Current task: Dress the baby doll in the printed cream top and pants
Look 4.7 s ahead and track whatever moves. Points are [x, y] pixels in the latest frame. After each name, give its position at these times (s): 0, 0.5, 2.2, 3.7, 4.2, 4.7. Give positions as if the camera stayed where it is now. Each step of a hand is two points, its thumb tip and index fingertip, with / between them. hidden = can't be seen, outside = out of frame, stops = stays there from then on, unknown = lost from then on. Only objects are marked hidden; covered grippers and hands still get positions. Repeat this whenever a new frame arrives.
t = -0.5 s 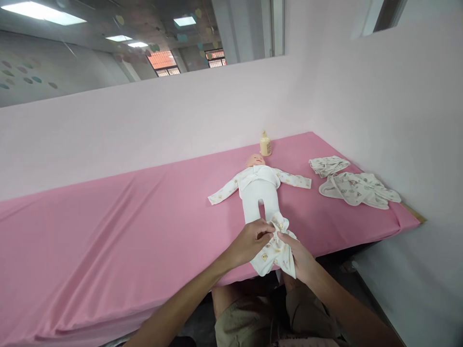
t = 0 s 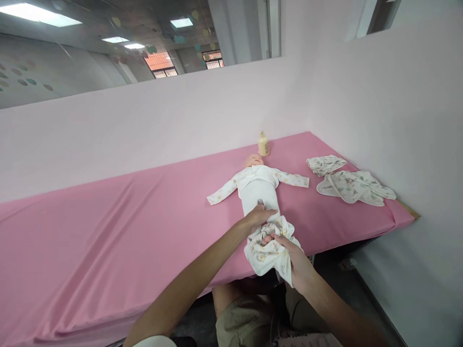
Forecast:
printed cream baby pants: [271, 247] [278, 255] [290, 233] [290, 240] [285, 238] [281, 237]
right hand: [274, 235]/[273, 234] [280, 254]/[274, 249] unknown

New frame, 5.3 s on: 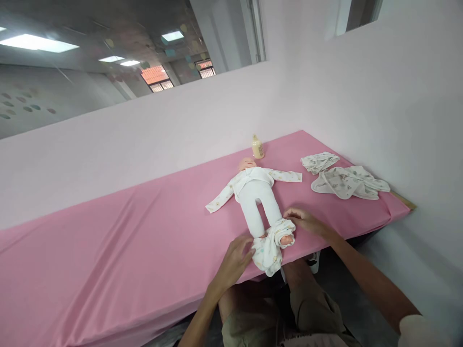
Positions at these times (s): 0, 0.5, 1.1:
printed cream baby pants: [271, 247] [273, 248] [269, 236]
left hand: [255, 250]/[256, 241] [259, 245]/[257, 247] [249, 231]/[247, 238]
right hand: [289, 218]/[284, 220] [288, 223]/[288, 227] [279, 205]/[280, 209]

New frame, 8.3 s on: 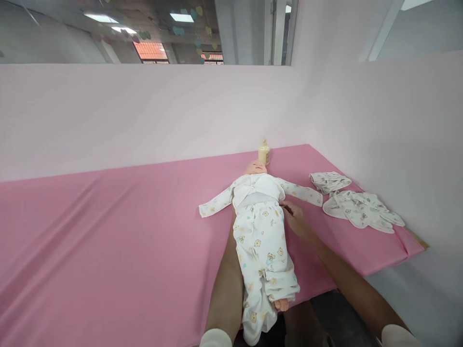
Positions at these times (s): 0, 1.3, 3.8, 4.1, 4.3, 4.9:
printed cream baby pants: [262, 249] [261, 249] [264, 252] [274, 263] [291, 287] [291, 287]
printed cream baby top: [257, 187] [257, 187] [257, 187] [257, 187] [261, 191] [267, 200]
right hand: [281, 207]/[276, 205] [271, 201]/[269, 204] [285, 198]/[286, 193] [279, 195]/[278, 191] [279, 194]/[280, 198] [288, 204]/[281, 201]

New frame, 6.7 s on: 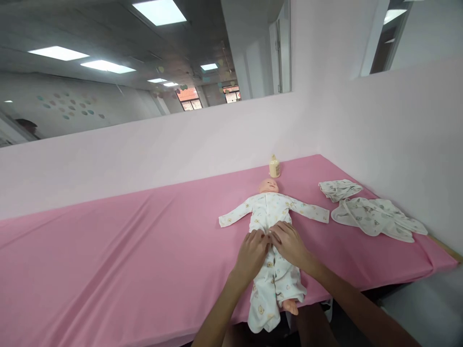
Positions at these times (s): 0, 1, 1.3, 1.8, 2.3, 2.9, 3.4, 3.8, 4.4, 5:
left hand: [264, 242]/[269, 243] [268, 220]/[269, 224] [266, 198]/[266, 195] [268, 196]/[267, 200] [262, 193]/[261, 197] [263, 204]/[266, 204] [263, 203]/[263, 207] [264, 204]/[264, 208] [262, 202]/[262, 206] [261, 201]/[256, 205]
right hand: [274, 232]/[271, 235] [273, 193]/[270, 195] [273, 191]/[273, 195] [269, 192]/[274, 193] [273, 194]/[276, 195] [269, 201]/[268, 203] [270, 199]/[270, 203] [270, 201]/[270, 204] [266, 198]/[271, 201] [268, 197]/[272, 201]

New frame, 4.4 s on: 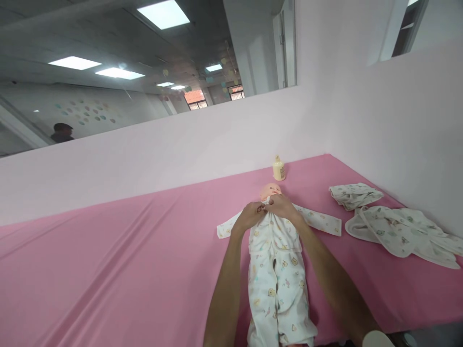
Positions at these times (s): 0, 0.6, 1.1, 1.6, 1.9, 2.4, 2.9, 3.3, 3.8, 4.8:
printed cream baby top: [273, 227] [272, 227] [268, 224] [270, 226] [270, 227] [268, 220] [276, 215] [274, 217] [259, 224] [258, 230]
left hand: [264, 212]/[263, 216] [262, 211]/[257, 216] [256, 218]/[247, 219] [267, 221]/[265, 223] [266, 222]/[262, 226] [247, 213]/[250, 216] [242, 212]/[241, 206] [244, 205]/[246, 211] [231, 216]/[232, 222] [230, 214]/[231, 219]
right hand: [268, 206]/[274, 210] [271, 206]/[275, 211] [276, 222]/[275, 222] [275, 217]/[279, 221] [276, 219]/[278, 221] [287, 214]/[291, 217] [326, 211]/[328, 216] [262, 213]/[260, 210] [253, 224]/[247, 209] [243, 215]/[240, 213]

